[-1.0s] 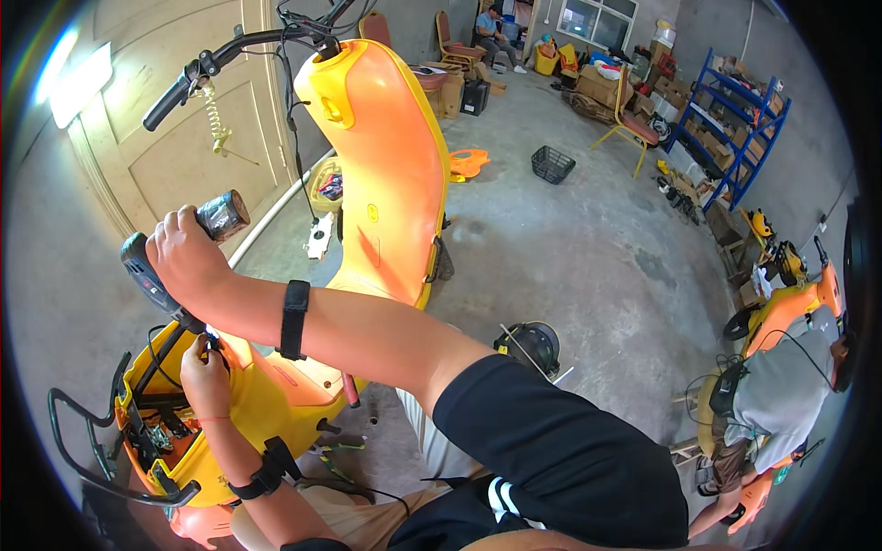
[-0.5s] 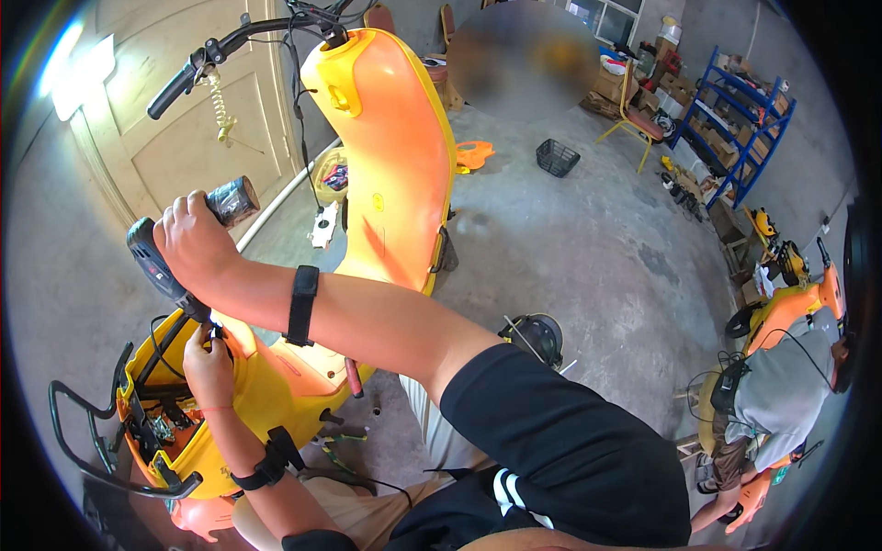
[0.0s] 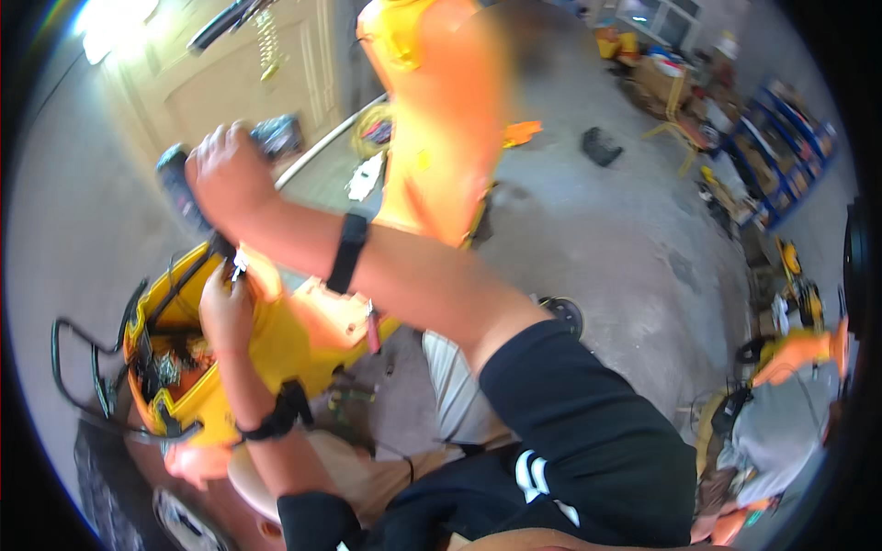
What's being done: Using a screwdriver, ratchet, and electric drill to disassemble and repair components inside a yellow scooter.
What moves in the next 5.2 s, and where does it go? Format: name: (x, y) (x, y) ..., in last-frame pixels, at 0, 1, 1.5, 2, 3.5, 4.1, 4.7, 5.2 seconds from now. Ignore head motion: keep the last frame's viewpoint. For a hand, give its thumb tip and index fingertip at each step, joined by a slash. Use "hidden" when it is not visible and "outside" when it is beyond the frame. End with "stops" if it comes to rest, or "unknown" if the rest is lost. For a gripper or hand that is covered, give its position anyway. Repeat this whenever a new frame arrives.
cordless electric drill: (209, 168) (202, 235) (195, 232) (369, 224) (284, 227) (280, 229) (279, 228) (386, 235)
left hand: (239, 273)/(237, 265) (239, 271)/(237, 266) (237, 273)/(237, 268) (231, 278)/(226, 265) (232, 280)/(210, 257) (233, 281)/(210, 257) (230, 284)/(211, 259) (239, 276)/(220, 257)
right hand: (207, 174)/(213, 156) (199, 171)/(204, 158) (189, 174)/(193, 154) (306, 191)/(313, 177) (294, 238)/(297, 235) (289, 234)/(294, 240) (289, 236)/(294, 239) (371, 253)/(378, 249)

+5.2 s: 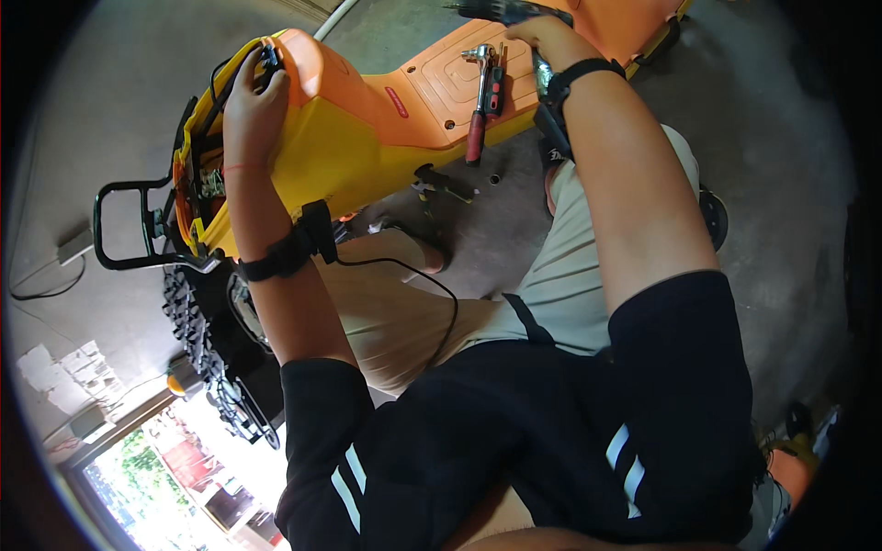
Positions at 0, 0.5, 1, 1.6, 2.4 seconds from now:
cordless electric drill: (521, 19) (556, 66) (556, 75) stops
left hand: (281, 71)/(263, 53) (280, 56)/(269, 47) (280, 65)/(275, 54) (279, 70)/(268, 56) (229, 82)/(225, 63)
right hand: (500, 36)/(512, 34) (548, 60)/(561, 73) (482, 207)/(485, 209) (460, 195)/(460, 196) (468, 201)/(472, 205)

